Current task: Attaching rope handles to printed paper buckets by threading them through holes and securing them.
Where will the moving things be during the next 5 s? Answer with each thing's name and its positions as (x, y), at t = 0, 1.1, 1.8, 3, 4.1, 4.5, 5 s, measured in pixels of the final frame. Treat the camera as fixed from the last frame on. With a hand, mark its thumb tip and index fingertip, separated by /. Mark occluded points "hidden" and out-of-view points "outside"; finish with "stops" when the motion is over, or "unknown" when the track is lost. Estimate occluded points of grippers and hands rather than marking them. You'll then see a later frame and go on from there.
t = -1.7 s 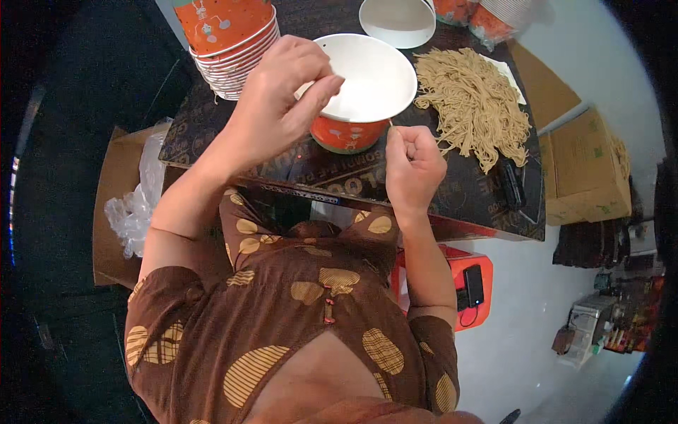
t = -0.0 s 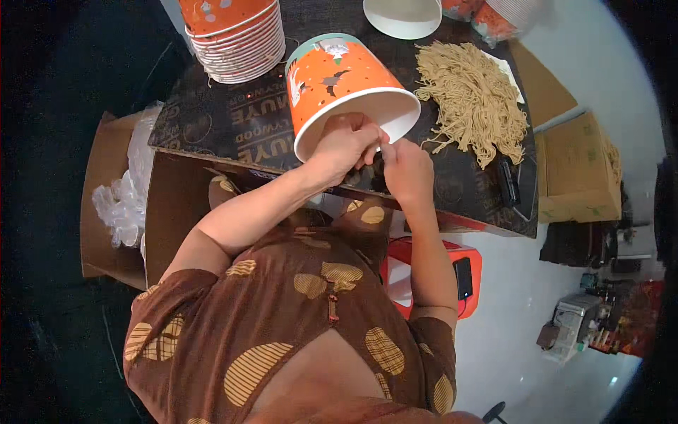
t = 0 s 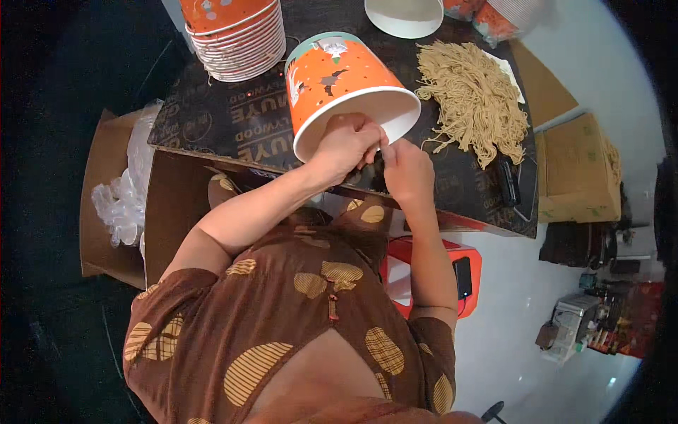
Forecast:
orange printed paper bucket: (349, 94) (366, 94) (364, 93) stops
tan rope handle: (379, 148) (373, 175) (373, 170) (373, 168) (365, 167) (373, 166) (376, 173)
left hand: (381, 132)/(381, 143) (383, 155)/(383, 155) (384, 150)/(380, 152) (376, 143)/(376, 139) (366, 137)/(364, 137) (379, 146)/(372, 153) (377, 153)/(378, 149)
right hand: (386, 149)/(392, 155) (406, 156)/(404, 144) (393, 157)/(394, 156) (390, 150)/(391, 135) (391, 171)/(394, 163) (391, 171)/(393, 160) (393, 159)/(394, 157)

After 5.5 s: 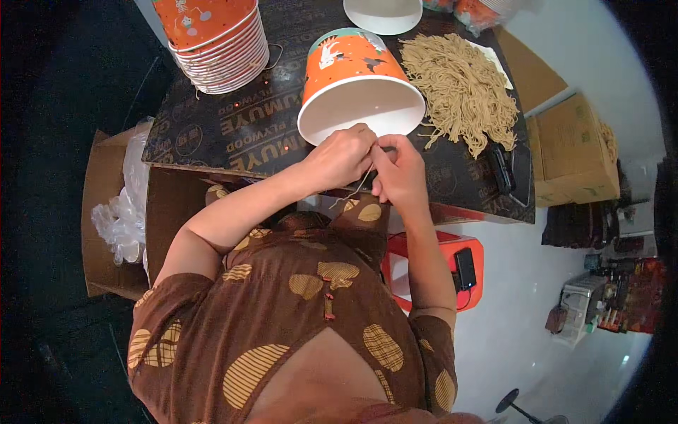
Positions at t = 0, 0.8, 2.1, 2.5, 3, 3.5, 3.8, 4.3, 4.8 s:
orange printed paper bucket: (358, 87) (347, 87) (352, 86) (355, 85) (352, 84) (356, 88) (351, 86) (388, 63) (326, 52)
tan rope handle: (367, 176) (365, 154) (366, 149) (364, 149) (368, 164) (364, 160) (377, 154) (401, 144) (361, 150)
left hand: (369, 153)/(367, 149) (363, 133)/(366, 143) (355, 143)/(354, 144) (356, 142)/(355, 143) (356, 148)/(355, 144) (354, 133)/(349, 137) (377, 170)/(371, 156) (351, 38)/(339, 37) (298, 86)/(325, 88)
right hand: (374, 149)/(376, 150) (371, 146)/(375, 145) (366, 150)/(367, 146) (370, 150)/(371, 145) (369, 143)/(370, 147) (371, 168)/(374, 167) (362, 168)/(365, 163) (380, 178)/(383, 175) (404, 195)/(400, 192)

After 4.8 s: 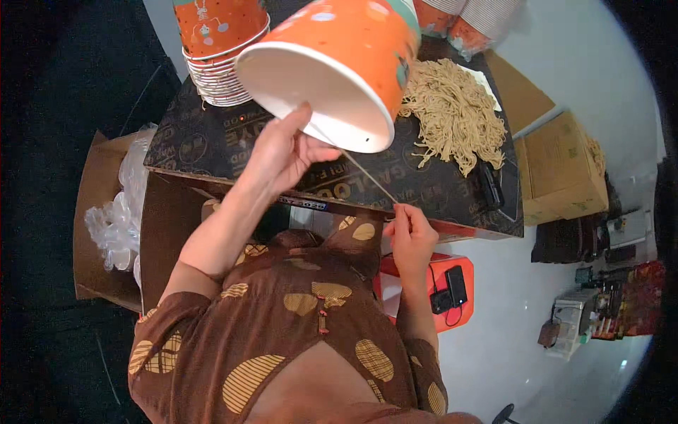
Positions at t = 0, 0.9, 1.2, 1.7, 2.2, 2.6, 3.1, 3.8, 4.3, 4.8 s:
orange printed paper bucket: (331, 72) (330, 102) (323, 97) (340, 101) (345, 103) (333, 103) (345, 110) (334, 113) (338, 109) (341, 110)
tan rope handle: (358, 167) (301, 217) (296, 211) (295, 213) (296, 218) (300, 216) (315, 188) (340, 186) stops
left hand: (304, 103)/(327, 107) (307, 143)/(331, 160) (302, 138)/(324, 155) (321, 147)/(351, 177) (326, 151)/(352, 187) (319, 148)/(346, 168) (319, 142)/(345, 168) (359, 168)/(361, 156) (362, 154)/(356, 153) (367, 150)/(362, 159)
right hand: (398, 211)/(394, 208) (424, 194)/(425, 174) (422, 186)/(416, 184) (396, 182)/(399, 182) (390, 179)/(391, 181) (385, 175)/(387, 173) (385, 153)/(385, 161) (378, 154)/(375, 164) (376, 157)/(378, 164) (372, 160)/(378, 167)

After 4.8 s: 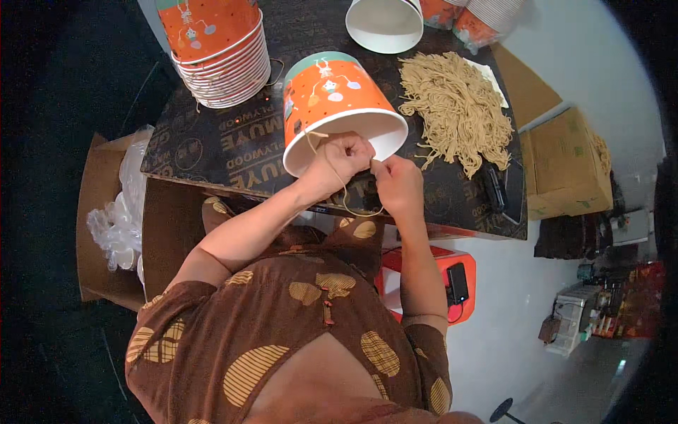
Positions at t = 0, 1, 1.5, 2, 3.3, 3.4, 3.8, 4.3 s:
tan rope handle: (345, 191) (338, 199) (333, 198) (332, 196) (328, 187) (327, 185) (326, 192) (333, 195)
right hand: (374, 162)/(380, 169) (386, 169)/(385, 162) (381, 167)/(381, 156) (379, 164)/(381, 162) (375, 166)/(379, 160) (374, 167)/(377, 163) (381, 157)/(381, 151) (378, 159)/(376, 150)

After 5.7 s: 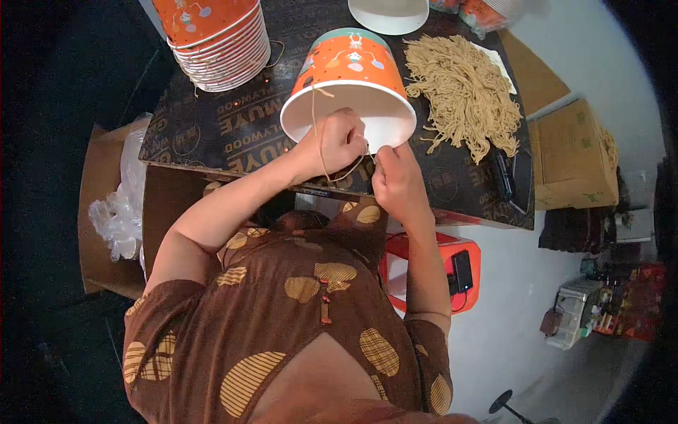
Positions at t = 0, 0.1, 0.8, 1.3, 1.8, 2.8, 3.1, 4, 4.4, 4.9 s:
orange printed paper bucket: (349, 91) (348, 91) (347, 89) (347, 90) (348, 91) (348, 90) (354, 87) (355, 90) (372, 97) (341, 98)
tan rope handle: (327, 177) (325, 173) (339, 165) (335, 160) (338, 156) (356, 155) (359, 155) (352, 157) (365, 151) (365, 153)
left hand: (356, 137)/(352, 139) (362, 143)/(354, 146) (372, 134)/(364, 147) (375, 135)/(369, 145) (377, 135)/(369, 145) (368, 151)/(368, 151) (369, 154)/(369, 149) (365, 150)/(360, 153) (371, 145)/(368, 147) (368, 141)/(365, 148)
right hand: (381, 169)/(383, 158) (381, 169)/(383, 157) (379, 171)/(383, 158) (358, 179)/(364, 168) (353, 182)/(359, 175) (387, 171)/(381, 156) (388, 167)/(378, 154) (378, 150)/(381, 141) (382, 155)/(386, 156) (385, 137)/(384, 134)

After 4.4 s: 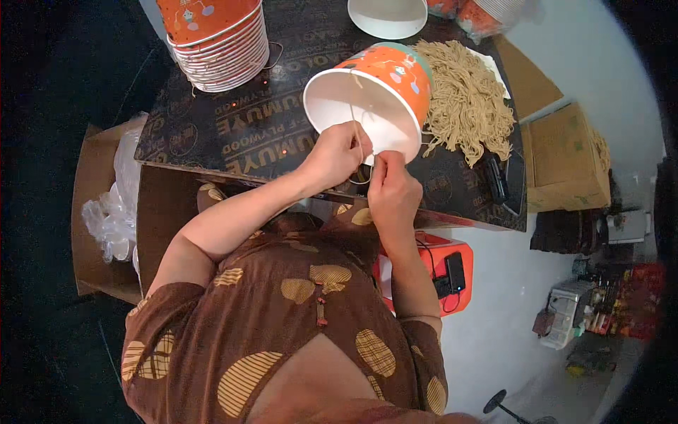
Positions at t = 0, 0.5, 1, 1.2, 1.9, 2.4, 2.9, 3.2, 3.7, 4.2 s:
orange printed paper bucket: (370, 101) (338, 101) (342, 99) (341, 98) (341, 97) (340, 96) (336, 96) stops
tan rope handle: (361, 154) (362, 156) (358, 152) (357, 154) (350, 157) (347, 156) (346, 159) (347, 159) (345, 162) (341, 157)
left hand: (367, 148)/(364, 150) (364, 144)/(361, 151) (364, 142)/(361, 149) (365, 138)/(362, 146) (355, 147)/(354, 144) (350, 154)/(346, 154) (348, 155)/(343, 158) (348, 153)/(345, 156) (348, 151)/(345, 155) (343, 156)/(340, 154)
right hand: (378, 158)/(383, 159) (381, 141)/(381, 138) (378, 160)/(380, 155) (373, 158)/(379, 150) (369, 153)/(373, 153) (365, 154)/(369, 154) (359, 158)/(365, 154) (358, 161)/(362, 155) stops

